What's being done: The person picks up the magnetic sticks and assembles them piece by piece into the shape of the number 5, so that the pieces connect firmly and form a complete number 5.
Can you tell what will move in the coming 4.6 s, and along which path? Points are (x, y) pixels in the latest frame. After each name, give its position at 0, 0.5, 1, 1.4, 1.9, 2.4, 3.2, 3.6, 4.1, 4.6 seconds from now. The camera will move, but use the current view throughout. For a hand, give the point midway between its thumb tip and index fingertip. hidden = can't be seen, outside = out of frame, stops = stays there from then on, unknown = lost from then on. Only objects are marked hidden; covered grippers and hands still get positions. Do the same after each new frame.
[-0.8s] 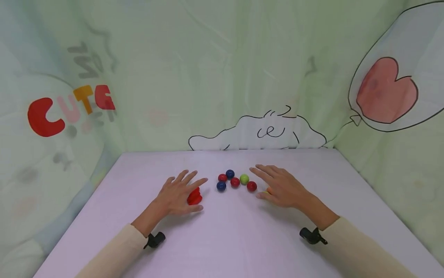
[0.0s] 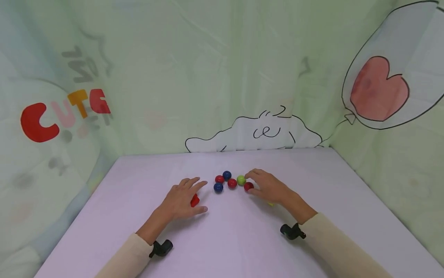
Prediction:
red magnetic ball: (249, 187) (249, 187) (249, 187) (249, 187) (249, 187) (250, 186) (249, 199) (248, 205) stops
left hand: (217, 195) (215, 195) (210, 199) (209, 204) (208, 205) (207, 206) (203, 205) (204, 205) (206, 202) (205, 202)
right hand: (257, 185) (256, 189) (256, 189) (256, 188) (256, 188) (258, 186) (257, 198) (256, 205) stops

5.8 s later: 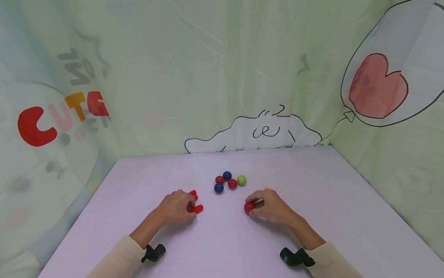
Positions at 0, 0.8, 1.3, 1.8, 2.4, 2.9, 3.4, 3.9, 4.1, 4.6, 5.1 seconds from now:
red magnetic stick: (197, 209) (211, 206) (221, 202) (227, 202) (232, 203) stops
left hand: (205, 212) (220, 207) (230, 203) (237, 204) (241, 203) (238, 202) (229, 199) (222, 195) (221, 192) (224, 186) (231, 189)

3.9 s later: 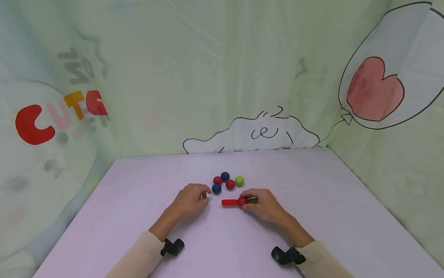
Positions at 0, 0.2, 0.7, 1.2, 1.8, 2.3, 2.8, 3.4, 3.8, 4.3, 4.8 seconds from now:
blue magnetic ball: (216, 188) (216, 188) (216, 188) (217, 189) (215, 192) (214, 198) (217, 202) stops
left hand: (220, 196) (219, 193) (222, 187) (229, 189) (229, 192) (229, 197) (230, 202) (229, 203) (230, 203) (221, 201) (209, 200)

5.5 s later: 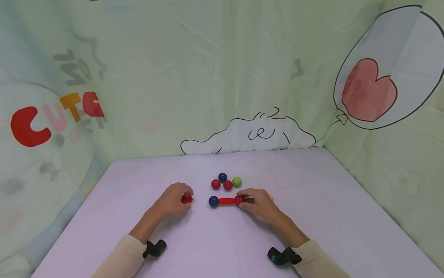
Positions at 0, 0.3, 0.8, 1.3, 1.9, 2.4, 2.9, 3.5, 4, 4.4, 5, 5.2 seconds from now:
red magnetic stick: (187, 200) (188, 201) (191, 203) (195, 205) (202, 212) (210, 214) (212, 214) stops
left hand: (203, 199) (201, 201) (204, 203) (208, 206) (218, 204) (225, 203) (227, 199) stops
right hand: (248, 199) (248, 200) (248, 199) (248, 199) (248, 198) (248, 199) (248, 199) (248, 198) (248, 197) (247, 197) (243, 189) (240, 186)

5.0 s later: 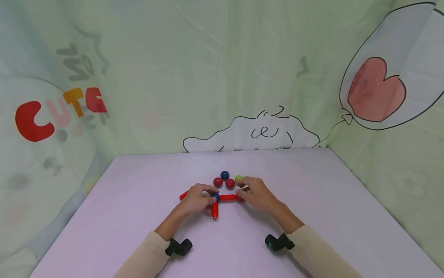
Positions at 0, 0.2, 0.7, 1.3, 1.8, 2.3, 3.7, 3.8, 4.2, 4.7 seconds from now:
red magnetic ball: (230, 184) (230, 184) (229, 184) (228, 183) (227, 182) (225, 195) (216, 222) stops
right hand: (245, 188) (243, 185) (237, 181) (235, 184) (235, 182) (233, 194) (224, 223) (224, 223) (224, 222) (226, 217)

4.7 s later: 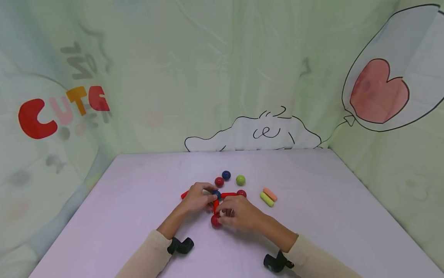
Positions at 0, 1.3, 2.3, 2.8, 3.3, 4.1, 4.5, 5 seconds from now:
peach magnetic stick: (270, 195) (270, 195) (270, 195) (268, 193) (266, 194) (266, 195) (266, 192) (263, 189)
left hand: (228, 193) (231, 199) (229, 204) stops
right hand: (228, 216) (252, 199) (276, 191) (277, 193) (275, 193) (274, 195) (274, 192) (268, 187)

